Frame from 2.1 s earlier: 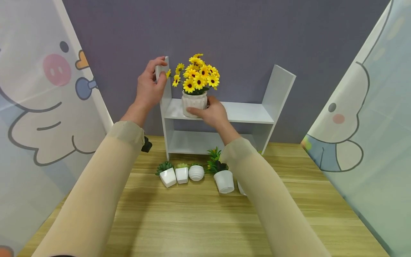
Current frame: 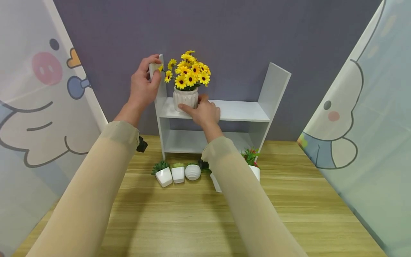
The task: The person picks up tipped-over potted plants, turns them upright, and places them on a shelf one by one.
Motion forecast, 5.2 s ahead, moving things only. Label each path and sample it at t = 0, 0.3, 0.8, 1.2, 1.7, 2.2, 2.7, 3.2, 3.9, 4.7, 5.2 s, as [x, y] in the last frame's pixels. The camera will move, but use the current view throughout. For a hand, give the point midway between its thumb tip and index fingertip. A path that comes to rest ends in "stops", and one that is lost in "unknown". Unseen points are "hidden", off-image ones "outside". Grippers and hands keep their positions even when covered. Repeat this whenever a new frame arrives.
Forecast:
red-flowered plant in round white pot: [254, 171] [254, 171] [254, 171] [254, 171] [254, 171] [254, 171] [254, 171] [248, 176] stops
right hand: [188, 100] [189, 100] [205, 109] [226, 140] [260, 166] [267, 183] [259, 182] [253, 181] [255, 182] [256, 180] [257, 179]

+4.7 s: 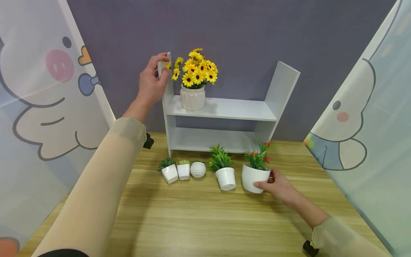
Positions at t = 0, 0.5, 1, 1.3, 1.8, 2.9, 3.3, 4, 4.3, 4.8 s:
red-flowered plant in round white pot: [256, 171] [257, 170] [258, 169] [257, 169] [258, 170] [257, 169] [257, 168] [250, 150] [248, 136] [243, 115]
right hand: [261, 180] [262, 179] [263, 178] [263, 178] [263, 179] [260, 179] [259, 175] [251, 159] [249, 146] [244, 127]

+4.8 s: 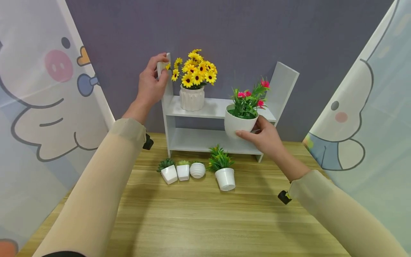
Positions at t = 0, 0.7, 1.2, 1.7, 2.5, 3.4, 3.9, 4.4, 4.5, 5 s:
red-flowered plant in round white pot: [242, 116] [236, 96] [231, 93] [230, 92] stops
right hand: [244, 128] [236, 106] [232, 102] [233, 100] [229, 100] [242, 101] [252, 130] [255, 159] [256, 166] [251, 181]

